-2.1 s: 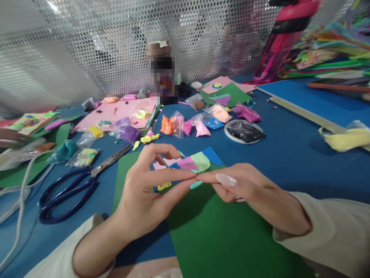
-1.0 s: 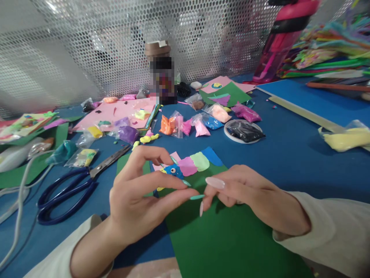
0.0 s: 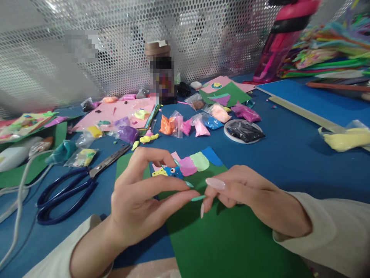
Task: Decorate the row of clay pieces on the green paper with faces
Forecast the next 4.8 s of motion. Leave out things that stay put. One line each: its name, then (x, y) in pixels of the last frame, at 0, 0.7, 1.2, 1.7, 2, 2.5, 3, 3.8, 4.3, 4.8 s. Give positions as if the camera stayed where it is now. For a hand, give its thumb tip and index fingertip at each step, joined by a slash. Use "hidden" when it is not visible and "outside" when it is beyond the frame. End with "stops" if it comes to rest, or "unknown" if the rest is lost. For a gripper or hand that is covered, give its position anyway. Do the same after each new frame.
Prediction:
left hand: (189, 190)/(190, 188) (189, 193)/(189, 195) (189, 192)/(189, 193) (190, 190)/(188, 187) (189, 189)/(188, 180) (186, 192)/(195, 180) (182, 193)/(199, 184) (186, 195)/(200, 188) (187, 192)/(201, 190) (179, 181)/(199, 177)
right hand: (204, 179)/(205, 218) (203, 179)/(205, 219) (203, 181)/(206, 220) (201, 178)/(200, 206) (206, 169)/(195, 198) (219, 167)/(193, 186) (204, 186)/(192, 194) (204, 187)/(194, 198) stops

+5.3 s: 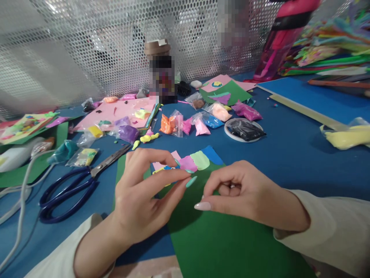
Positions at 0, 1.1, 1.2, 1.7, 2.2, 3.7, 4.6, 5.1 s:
left hand: (182, 176)/(188, 176) (184, 184)/(189, 190) (185, 185)/(190, 191) (187, 187)/(194, 195) (188, 188)/(195, 194) (187, 190)/(195, 198) (189, 193)/(194, 195) (188, 189)/(194, 191)
right hand: (198, 211)/(210, 210) (197, 221)/(207, 220) (197, 222)/(205, 221) (199, 226)/(205, 225) (197, 223)/(207, 224) (195, 215)/(214, 231) (199, 212)/(216, 224) (198, 212)/(207, 226)

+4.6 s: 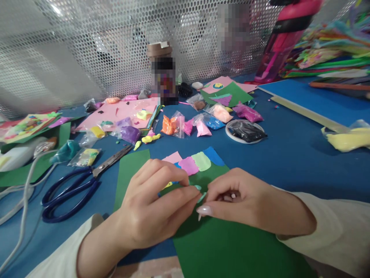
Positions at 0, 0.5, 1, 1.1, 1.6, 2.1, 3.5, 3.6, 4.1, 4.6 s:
left hand: (191, 193)/(197, 196) (190, 190)/(197, 192) (172, 166)/(173, 171) (171, 165)/(172, 170) (173, 165)/(177, 170) (178, 169)/(175, 172) (178, 172)/(182, 177) (176, 170)/(182, 177) (177, 174)/(181, 176) (178, 174)/(181, 178)
right hand: (201, 212)/(218, 224) (200, 212)/(209, 227) (199, 224)/(208, 232) (200, 227)/(207, 231) (201, 234)/(209, 236) (203, 234)/(213, 237) (202, 235)/(214, 239) (202, 234)/(214, 238) (203, 236)/(215, 240) (203, 235)/(216, 241)

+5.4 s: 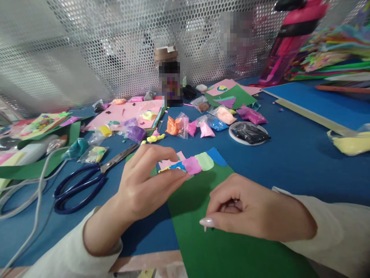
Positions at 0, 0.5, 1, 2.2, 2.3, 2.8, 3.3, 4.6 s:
small bit of black clay: (213, 229) hidden hidden (203, 182) (204, 182) hidden hidden (202, 184)
left hand: (184, 174)/(186, 177) (185, 174)/(185, 172) (175, 174)/(193, 164) (191, 187)/(204, 177) (191, 188)/(205, 180) (189, 187)/(202, 185) (185, 188)/(208, 182) (196, 185)/(203, 180)
right hand: (205, 230)/(217, 236) (205, 231)/(218, 237) (202, 198)/(201, 207) (206, 184)/(199, 195) (206, 185)/(201, 198) (206, 185)/(205, 203) (206, 183)/(197, 195) (204, 184)/(195, 197)

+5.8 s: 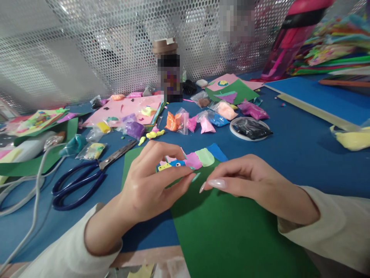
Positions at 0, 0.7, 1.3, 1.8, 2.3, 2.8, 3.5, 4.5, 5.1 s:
small bit of black clay: hidden (217, 195) (218, 210) (220, 214) hidden hidden hidden hidden hidden
left hand: (187, 175)/(192, 174) (182, 164)/(186, 167) (179, 163)/(187, 163) (182, 167)/(184, 170) (182, 165)/(185, 166) (171, 176)/(189, 161) (175, 195)/(187, 175) (175, 186)/(188, 171) (175, 185)/(187, 170)
right hand: (207, 182)/(201, 195) (208, 187)/(200, 195) (209, 203)/(206, 214) (209, 205)/(208, 218) (209, 209)/(207, 220) (209, 212)/(207, 222) (210, 217)/(215, 234) (217, 219)/(219, 234) (225, 232)/(224, 238)

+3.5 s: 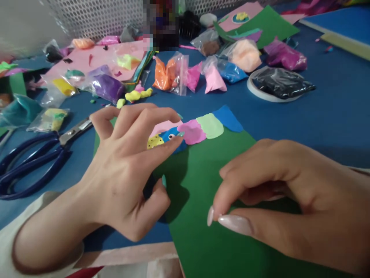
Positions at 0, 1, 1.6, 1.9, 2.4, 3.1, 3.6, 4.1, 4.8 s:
left hand: (163, 180)/(181, 150) (163, 167)/(184, 144) (164, 166)/(182, 143) (166, 167)/(181, 145) (166, 165)/(179, 144) (168, 166)/(180, 146) (155, 139)/(167, 114) (248, 127)/(254, 107) (195, 94)/(219, 73)
right hand: (219, 218)/(226, 240) (228, 215)/(231, 239) (242, 236)/(241, 246) (242, 240)/(252, 251) (239, 226)/(216, 219) (233, 232)/(215, 226) (258, 65)/(223, 91) unknown

